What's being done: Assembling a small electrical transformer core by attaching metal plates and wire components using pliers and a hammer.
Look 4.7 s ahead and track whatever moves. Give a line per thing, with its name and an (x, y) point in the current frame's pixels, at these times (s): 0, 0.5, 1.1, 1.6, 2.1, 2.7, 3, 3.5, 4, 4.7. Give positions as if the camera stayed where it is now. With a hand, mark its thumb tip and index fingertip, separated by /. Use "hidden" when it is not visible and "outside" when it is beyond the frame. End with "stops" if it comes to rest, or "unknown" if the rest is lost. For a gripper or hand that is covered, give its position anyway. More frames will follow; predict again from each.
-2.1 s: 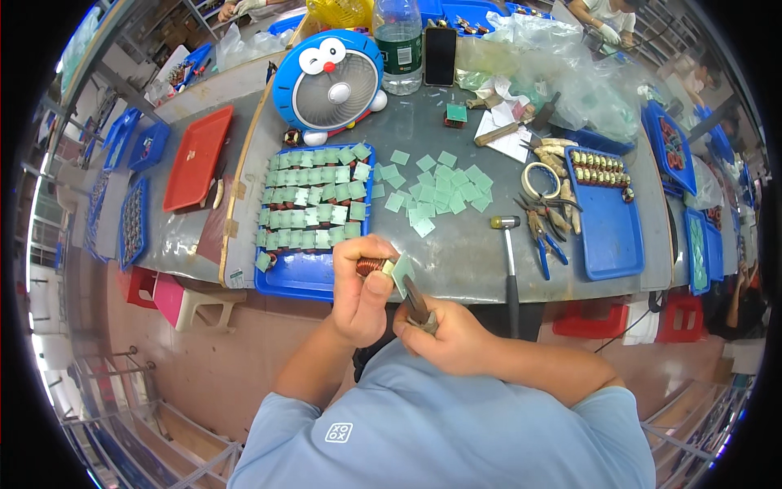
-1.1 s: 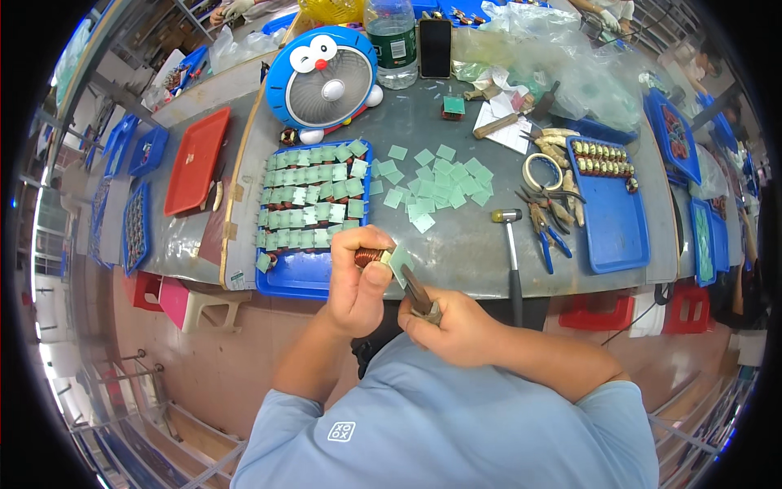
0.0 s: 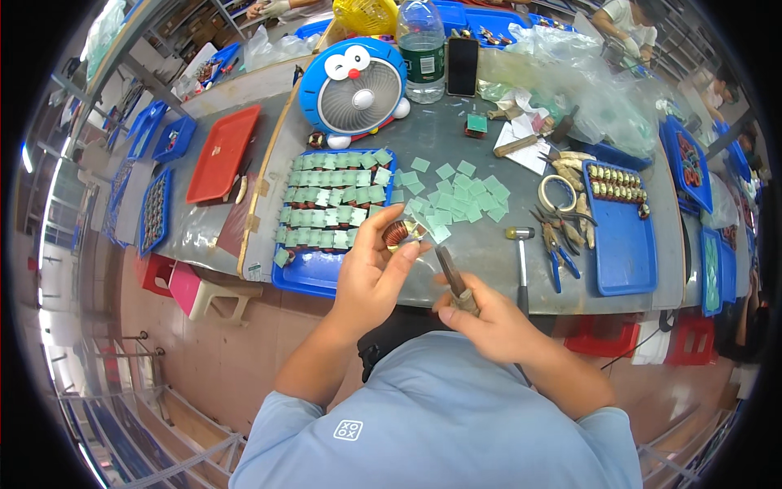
copper-wound toroidal coil: (398, 235) (412, 246) (410, 247) (411, 250) (402, 249) (400, 266) (398, 266) (399, 264) (399, 262) (399, 256)
green square plate: (417, 229) (425, 232) (423, 230) (426, 231) (418, 244) (422, 268) (422, 277) (419, 269) (422, 272) (421, 265)
long-nose pliers with taped handles: (458, 287) (454, 276) (451, 272) (454, 281) (447, 307) (442, 318) (442, 323) (439, 317) (441, 318) (441, 311)
left hand: (411, 247)/(400, 209) (418, 253)/(407, 225) (412, 251)/(403, 234) (413, 249)/(404, 233) (389, 242)/(414, 228) (394, 265)/(413, 251) (397, 275)/(413, 254) (394, 274)/(412, 256) (399, 272)/(412, 251) (398, 265)/(409, 244)
right hand: (443, 315)/(441, 287) (446, 293)/(451, 255) (444, 293)/(450, 257) (442, 303)/(447, 271) (438, 325)/(426, 306) (426, 337)/(414, 325) (422, 340)/(418, 328) (421, 337)/(419, 328) (424, 333)/(422, 325) (422, 328)/(419, 321)

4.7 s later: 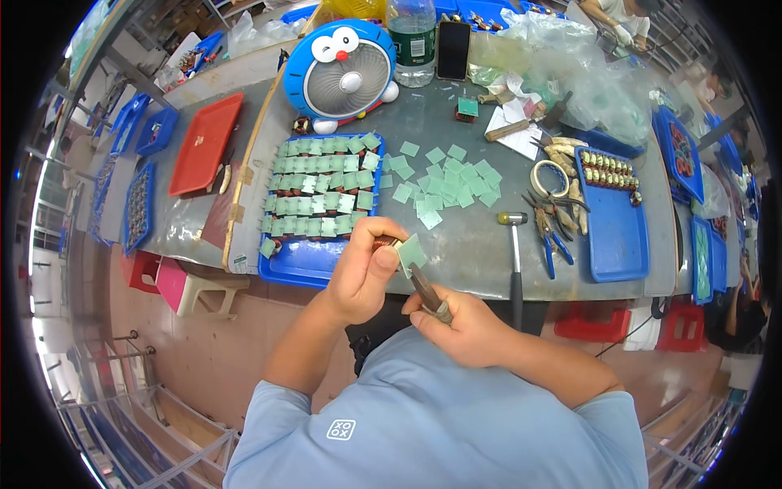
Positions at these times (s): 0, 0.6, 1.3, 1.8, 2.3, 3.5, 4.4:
copper-wound toroidal coil: (387, 246) (383, 232) (420, 282) (430, 265) (431, 274) (396, 245) (381, 263)
green square plate: (411, 254) (392, 222) (444, 273) (455, 285) (460, 292) (414, 247) (397, 264)
long-nose pliers with taped handles: (433, 301) (446, 283) (473, 263) (490, 296) (496, 301) (594, 313) hidden
left hand: (387, 255)/(397, 233) (357, 218)/(395, 205) (428, 299)/(434, 259) (444, 272)/(448, 255) (451, 282)/(449, 268) (382, 230)/(403, 220) (364, 246)/(385, 232)
right hand: (414, 319)/(410, 311) (430, 309)/(428, 281) (436, 293)/(433, 259) (434, 309)/(457, 263) (440, 313)/(462, 269) (579, 357)/(596, 306) unknown

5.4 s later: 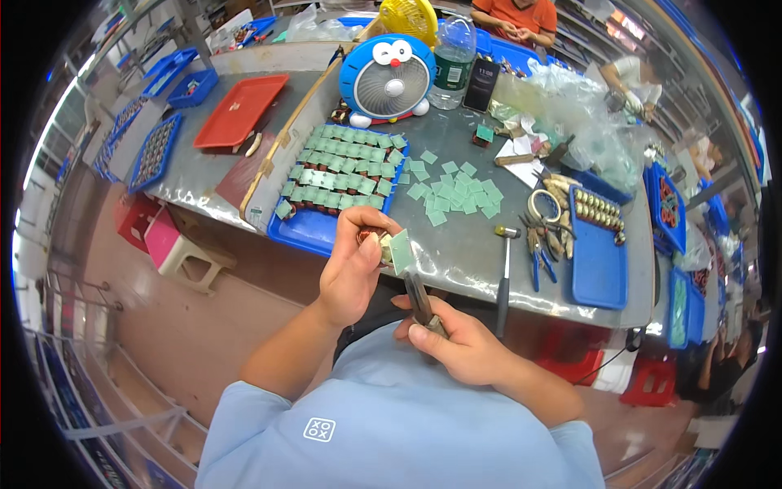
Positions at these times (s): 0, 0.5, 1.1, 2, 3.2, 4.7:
copper-wound toroidal coil: (378, 244) (394, 265) (395, 252) (418, 221) (424, 200) (455, 232)
green square plate: (402, 252) (415, 270) (417, 268) (431, 233) (478, 233) (475, 228)
long-nose pliers with taped handles: (425, 315) (430, 321) (425, 311) (445, 280) (483, 267) (472, 257)
left hand: (367, 239)/(382, 222) (381, 263)/(404, 240) (400, 262)/(415, 253) (414, 222)/(426, 219) (410, 188)/(434, 198) (448, 228)/(456, 225)
right hand: (414, 331)/(401, 304) (414, 337)/(399, 320) (403, 329)/(401, 326) (437, 286)/(418, 277) (472, 270)/(470, 265) (524, 274)/(544, 257)

